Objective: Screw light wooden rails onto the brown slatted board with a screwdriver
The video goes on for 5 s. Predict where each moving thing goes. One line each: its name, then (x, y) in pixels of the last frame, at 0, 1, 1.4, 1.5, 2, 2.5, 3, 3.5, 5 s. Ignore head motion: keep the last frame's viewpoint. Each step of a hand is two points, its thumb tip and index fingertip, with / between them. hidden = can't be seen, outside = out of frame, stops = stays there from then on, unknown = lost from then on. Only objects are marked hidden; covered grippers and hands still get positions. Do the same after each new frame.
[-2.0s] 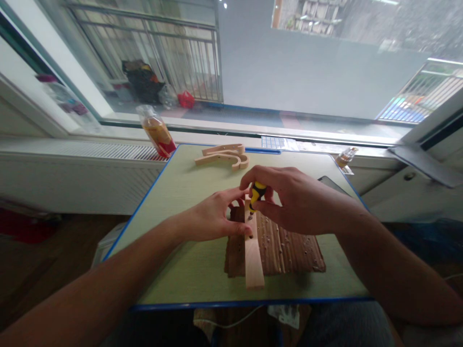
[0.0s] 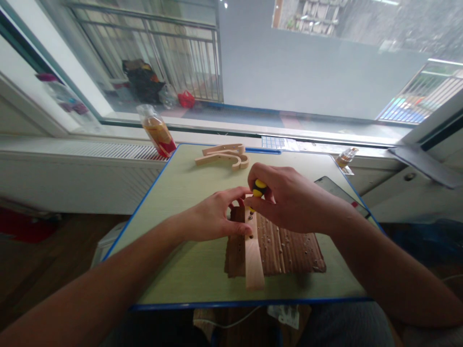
right hand: (249, 198)/(257, 194) (251, 203)/(256, 201) (248, 200)/(258, 196) (250, 202)/(258, 198) (257, 203)/(248, 199) (251, 198)/(261, 194) (258, 208)/(255, 198) (254, 202)/(244, 195) (251, 201)/(255, 198)

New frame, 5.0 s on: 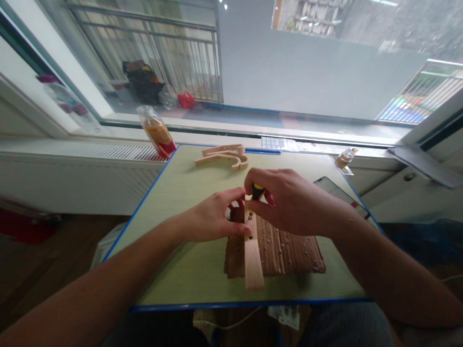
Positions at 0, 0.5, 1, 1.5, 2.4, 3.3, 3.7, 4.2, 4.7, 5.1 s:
right hand: (250, 202)/(254, 199) (259, 210)/(253, 205) (251, 201)/(246, 195) (251, 204)/(249, 195) (251, 203)/(247, 196) (256, 210)/(254, 203) (255, 205)/(247, 201) (251, 201)/(258, 198) (247, 198)/(256, 196) (254, 204)/(245, 195)

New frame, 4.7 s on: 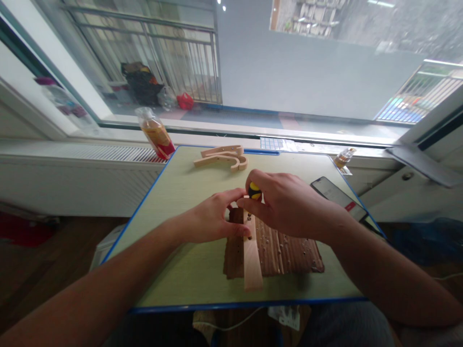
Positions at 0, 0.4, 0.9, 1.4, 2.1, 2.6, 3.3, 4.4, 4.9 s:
right hand: (245, 199)/(254, 197) (252, 204)/(243, 196) (248, 199)/(255, 198) (249, 205)/(255, 198) (256, 205)/(254, 201) (246, 201)/(262, 198) (254, 212)/(244, 208) (256, 205)/(240, 196) (248, 202)/(255, 202)

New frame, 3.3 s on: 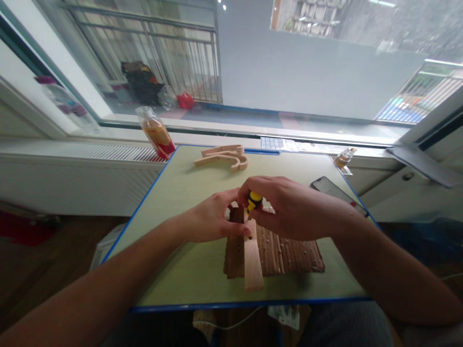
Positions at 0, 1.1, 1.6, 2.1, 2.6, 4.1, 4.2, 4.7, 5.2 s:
yellow and black screwdriver: (253, 200) (257, 196) (258, 196) (260, 200) (258, 198) (254, 194) (256, 196) (254, 193) (255, 191)
right hand: (255, 212)/(245, 208) (257, 205)/(242, 195) (249, 202)/(256, 201) (260, 208)/(248, 203) (255, 205)/(255, 200) (242, 202)/(249, 196) (247, 206)/(247, 198) (245, 200)/(251, 198) (256, 197)/(255, 199)

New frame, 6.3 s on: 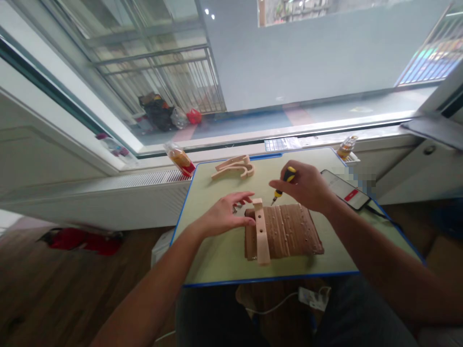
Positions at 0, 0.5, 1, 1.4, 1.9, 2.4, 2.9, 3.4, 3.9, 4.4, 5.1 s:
yellow and black screwdriver: (284, 181) (295, 190) (295, 191) (297, 188) (295, 190) (294, 191) (284, 198) (270, 214) (267, 215) (258, 220) (257, 228)
light wooden rail: (261, 231) (264, 229) (264, 229) (264, 229) (264, 229) (264, 229) (262, 234) (261, 237) (261, 238) (262, 242) (261, 245)
small metal screw: hidden hidden hidden (245, 213) (264, 222) (268, 226) (264, 232) (261, 233) (261, 235) (259, 241) (259, 249)
left hand: (254, 221)/(254, 194) (236, 203)/(236, 199) (233, 213)/(233, 216) (247, 215)/(245, 216) (263, 223)/(265, 224) (268, 229)/(270, 227) (266, 235)/(267, 231) (264, 240)/(265, 236) (263, 240)/(265, 237) (264, 240)/(263, 241) (263, 249)/(265, 243)
right hand: (270, 182)/(283, 182) (282, 183)/(294, 191) (283, 184)/(296, 191) (285, 182)/(297, 189) (284, 185)/(294, 191) (282, 186)/(293, 191) (271, 199)/(282, 198) (257, 220)/(267, 219) (254, 222)/(265, 218) (249, 229)/(257, 224) (247, 235)/(260, 233)

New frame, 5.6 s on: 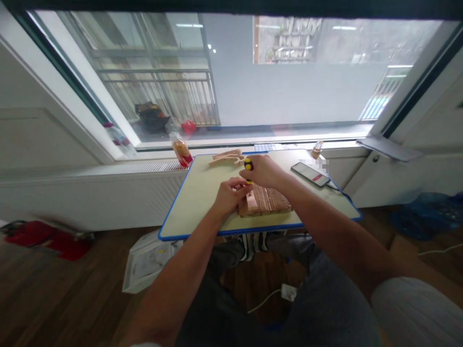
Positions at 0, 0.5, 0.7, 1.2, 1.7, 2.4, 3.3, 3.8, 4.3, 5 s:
yellow and black screwdriver: (248, 172) (248, 169) (248, 170) (252, 159) (255, 147) (257, 147) (251, 152) stops
light wooden rail: (250, 197) (250, 195) (250, 196) (254, 186) (256, 171) (257, 167) (251, 171) stops
brown slatted board: (265, 200) (265, 200) (265, 200) (265, 200) (267, 185) stops
left hand: (255, 187)/(251, 187) (254, 186)/(252, 187) (254, 186)/(253, 188) (256, 176)/(255, 182) (256, 163)/(253, 165) (258, 161)/(256, 159) (253, 168)/(253, 168) (251, 173)/(252, 173) (250, 173)/(252, 173) (253, 169)/(254, 170)
right hand: (242, 172)/(247, 173) (246, 170)/(241, 160) (245, 169)/(243, 160) (248, 157)/(248, 149) (252, 150)/(253, 145) (258, 150)/(254, 147) (252, 150)/(246, 150) (250, 154)/(248, 153) (245, 155)/(251, 154) (253, 155)/(246, 151)

